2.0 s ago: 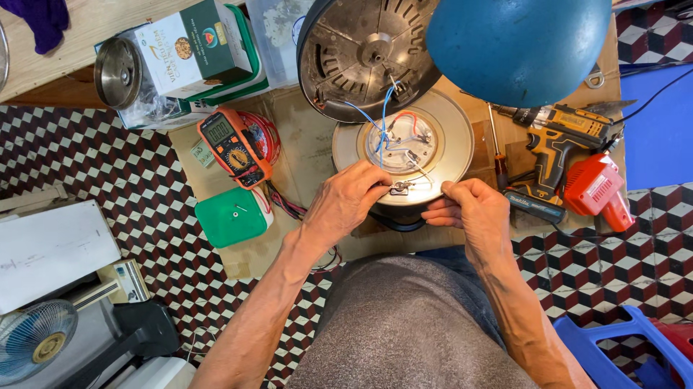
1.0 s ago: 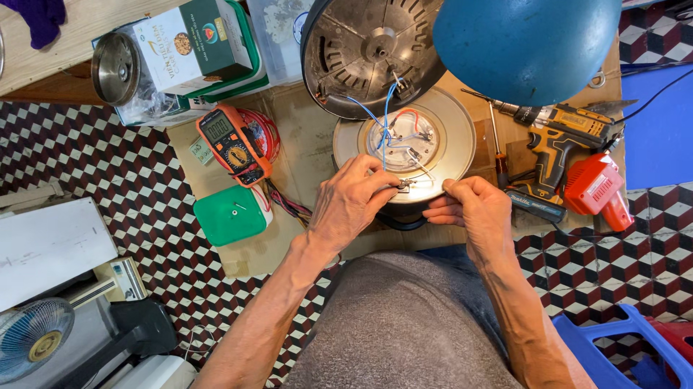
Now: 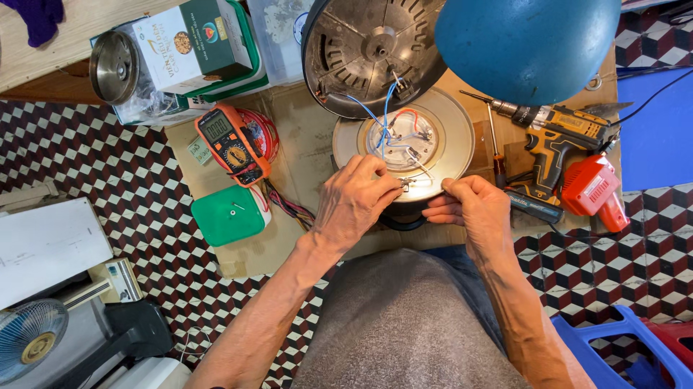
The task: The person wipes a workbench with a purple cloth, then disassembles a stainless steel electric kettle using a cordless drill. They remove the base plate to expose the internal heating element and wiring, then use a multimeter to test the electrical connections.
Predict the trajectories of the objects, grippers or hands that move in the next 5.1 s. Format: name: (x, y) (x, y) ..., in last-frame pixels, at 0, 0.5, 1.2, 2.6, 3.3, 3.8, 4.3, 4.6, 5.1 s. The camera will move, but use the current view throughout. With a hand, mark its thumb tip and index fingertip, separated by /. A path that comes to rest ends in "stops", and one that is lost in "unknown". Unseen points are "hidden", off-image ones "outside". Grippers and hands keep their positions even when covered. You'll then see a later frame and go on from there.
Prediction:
left hand: (397, 193)/(393, 185) (398, 196)/(398, 187) (398, 192)/(393, 187) (380, 171)/(390, 162) (383, 174)/(388, 163) (365, 184)/(361, 172) outside outside (688, 306)/(690, 284)
right hand: (449, 181)/(444, 190) (450, 180)/(447, 191) (450, 180)/(447, 190) (452, 178)/(447, 188) (453, 178)/(448, 188) (456, 178)/(453, 188) (459, 184)/(456, 193) (462, 188)/(459, 198) (463, 187)/(461, 196)

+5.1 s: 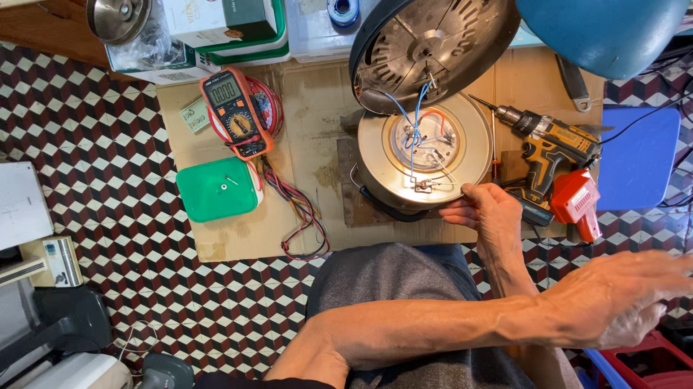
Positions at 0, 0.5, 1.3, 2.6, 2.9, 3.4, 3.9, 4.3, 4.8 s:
small open box of solder spools: hidden hidden outside outside outside outside (629, 58) (557, 30) (525, 48)
left hand: (663, 304)/(665, 285) (434, 210)/(434, 196) (378, 186)/(379, 188) (588, 88)/(590, 87) (556, 103)/(559, 104) (514, 163)/(511, 154) (497, 208)/(493, 194) (463, 236)/(459, 225) (463, 211)/(461, 201)
right hand: (470, 185)/(466, 194) (469, 187)/(465, 195) (468, 199)/(462, 206) outside outside outside (586, 91)/(580, 106) (542, 39)/(543, 46) (518, 66)/(522, 68)

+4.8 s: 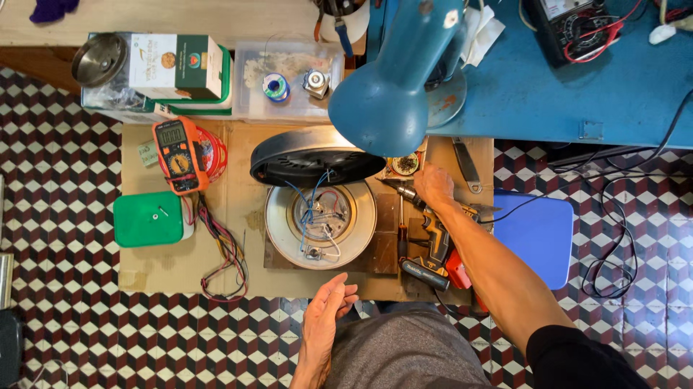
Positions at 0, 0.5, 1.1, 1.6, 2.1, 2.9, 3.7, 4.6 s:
small open box of solder spools: (404, 162) (444, 168) stops
black analog multimeter: (571, 24) (571, 24) outside (526, 119) (538, 149) (515, 102) (532, 70) (532, 70)
red and black test leads: (598, 35) (598, 35) (598, 35) (571, 89) (597, 114) (659, 278) (691, 85) (541, 163)
left hand: (338, 288)/(346, 278) (383, 260)/(389, 252) (386, 249)/(389, 243) (533, 124)/(522, 119) (536, 149)/(523, 128) (520, 96)/(499, 88) (571, 157)/(524, 177) (601, 157)/(596, 181)
right hand: (420, 172)/(426, 174) (565, 103)/(567, 115) (570, 34)/(623, 13) (487, 182)/(557, 141) outside/(641, 72) outside outside (637, 267)/(586, 265)

